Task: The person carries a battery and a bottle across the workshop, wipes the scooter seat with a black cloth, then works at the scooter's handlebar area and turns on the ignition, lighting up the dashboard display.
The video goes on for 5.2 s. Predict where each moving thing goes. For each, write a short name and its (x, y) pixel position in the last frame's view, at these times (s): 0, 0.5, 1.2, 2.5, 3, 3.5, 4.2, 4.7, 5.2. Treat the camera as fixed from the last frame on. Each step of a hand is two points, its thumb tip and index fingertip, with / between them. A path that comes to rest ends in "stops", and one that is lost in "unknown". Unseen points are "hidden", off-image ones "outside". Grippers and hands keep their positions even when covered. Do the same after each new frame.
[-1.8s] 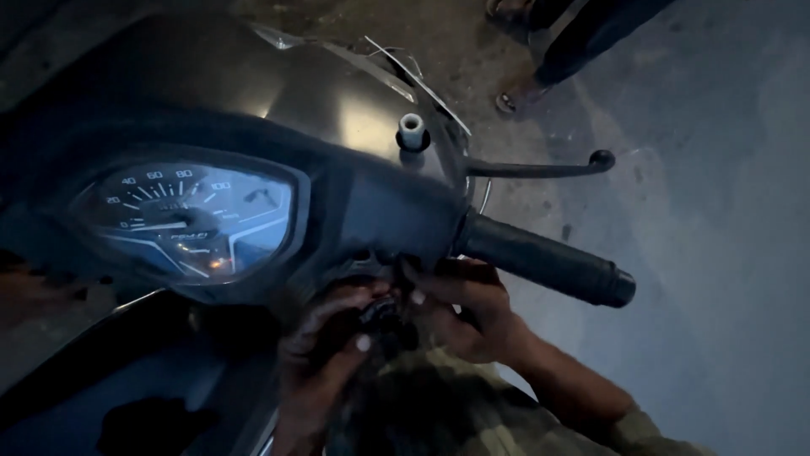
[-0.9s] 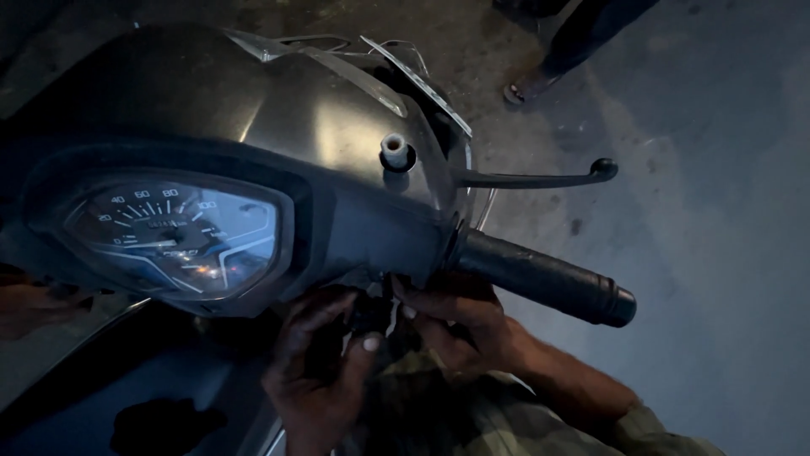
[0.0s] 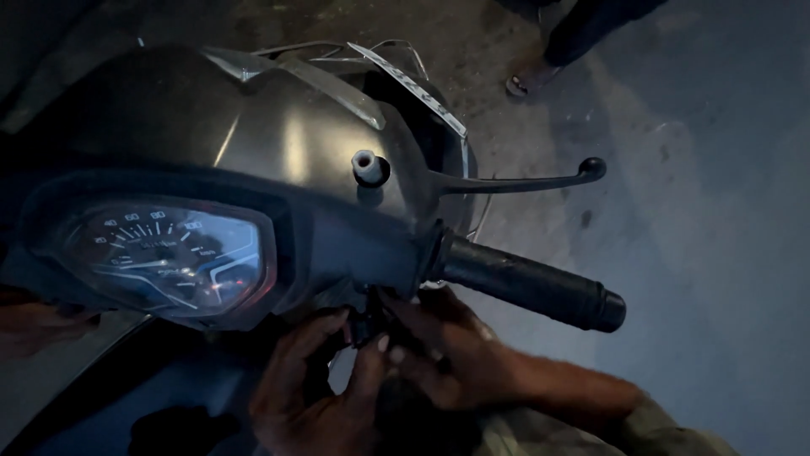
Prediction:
small black switch with red button: (362, 328) (377, 336) (397, 328) (272, 382) (272, 382) (256, 365) (249, 321) (231, 296) (226, 283)
scooter handlebar with speedometer: (181, 231) (181, 231) (181, 231) (181, 231) (181, 231) (181, 231) (220, 142) (214, 142) (185, 156)
left hand: (378, 339)/(345, 315) (379, 371)/(358, 340) (384, 348)/(353, 320) (367, 236)/(355, 235) (372, 229)/(369, 219) (129, 286)/(131, 273) (124, 224)/(113, 210) (139, 234)/(114, 200) (139, 249)/(92, 208)
right hand: (392, 347)/(382, 286) (404, 368)/(383, 337) (395, 351)/(374, 306) (420, 309)/(433, 304) (396, 285)/(424, 269) (374, 250)/(406, 250) (376, 247)/(400, 226) (374, 234)/(395, 220) (374, 235)/(395, 224)

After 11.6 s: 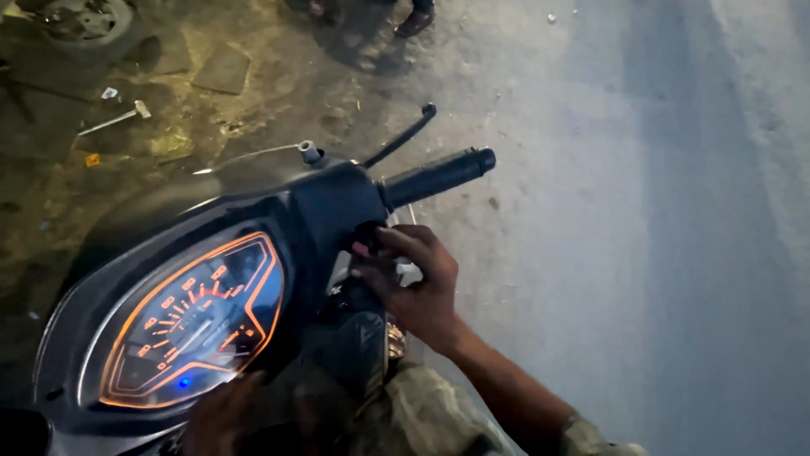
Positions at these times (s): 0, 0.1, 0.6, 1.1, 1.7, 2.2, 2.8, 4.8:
small black switch with red button: (364, 247) (372, 248) (383, 246) (392, 213) (406, 196) (389, 188) (380, 188) (306, 259)
left hand: (307, 385)/(273, 368) (327, 366)/(313, 361) (381, 267)/(343, 247) (378, 257)/(354, 251) (386, 249)/(361, 237) (383, 243)/(357, 242) (381, 259)/(355, 244) outside
right hand: (359, 268)/(381, 229) (357, 261)/(378, 228) (376, 258)/(391, 240) (385, 262)/(386, 244) (390, 259)/(393, 241) (390, 253)/(398, 220) (387, 255)/(391, 210) (341, 303)/(335, 308)

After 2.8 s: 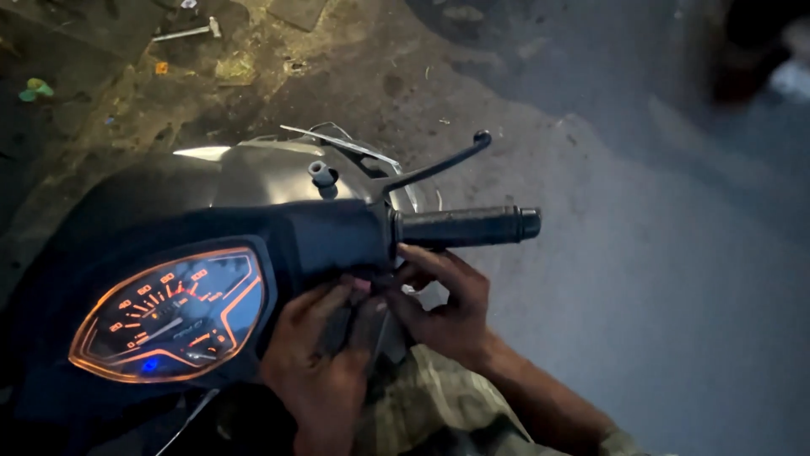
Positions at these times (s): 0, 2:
small black switch with red button: (363, 286) (220, 406)
left hand: (377, 304)/(351, 283) (156, 454)/(108, 449)
right hand: (391, 287)/(404, 245) (349, 291)/(342, 293)

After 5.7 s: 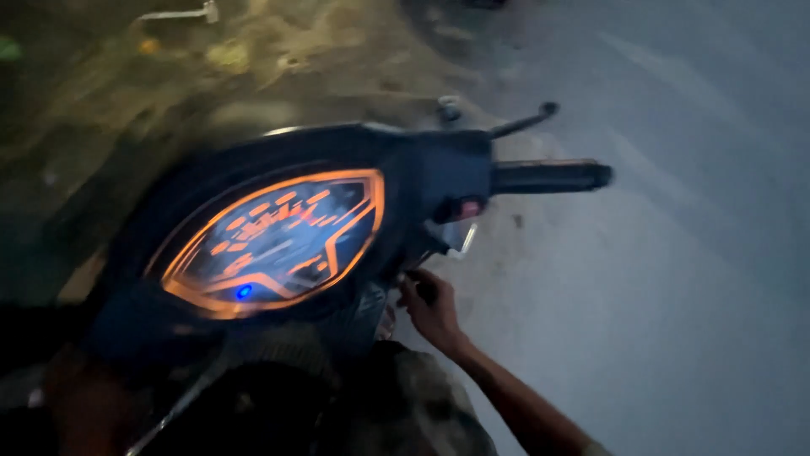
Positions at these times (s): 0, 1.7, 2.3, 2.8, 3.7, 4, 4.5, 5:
scooter handlebar with speedometer: (272, 225) (238, 180) (238, 180) hidden hidden hidden hidden hidden
black cloth: hidden (459, 337) (615, 225) (589, 126) outside outside outside outside
left hand: (135, 363)/(100, 338) (482, 331)/(477, 320) (653, 217)/(639, 195) (585, 85)/(589, 107) outside outside outside outside
right hand: (404, 275)/(402, 270) (503, 349)/(481, 324) (609, 186)/(581, 200) (652, 92)/(596, 98) outside outside outside outside

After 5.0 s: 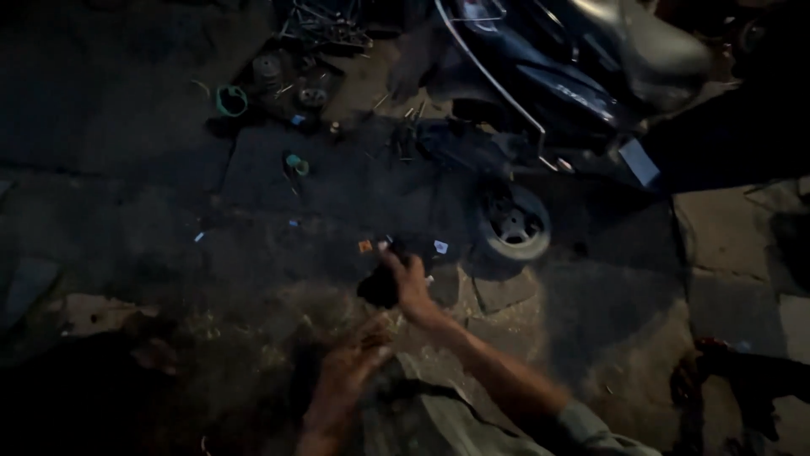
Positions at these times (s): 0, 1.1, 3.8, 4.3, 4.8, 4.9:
black cloth: (381, 284) (271, 70) hidden hidden hidden hidden
left hand: (373, 335)/(376, 315) (263, 62)/(291, 81) (320, 49)/(320, 47) unknown
right hand: (379, 260)/(380, 265) (275, 52)/(267, 6) (376, 188)/(366, 190) (381, 198)/(371, 205) (388, 202)/(379, 210) (400, 209)/(392, 216)

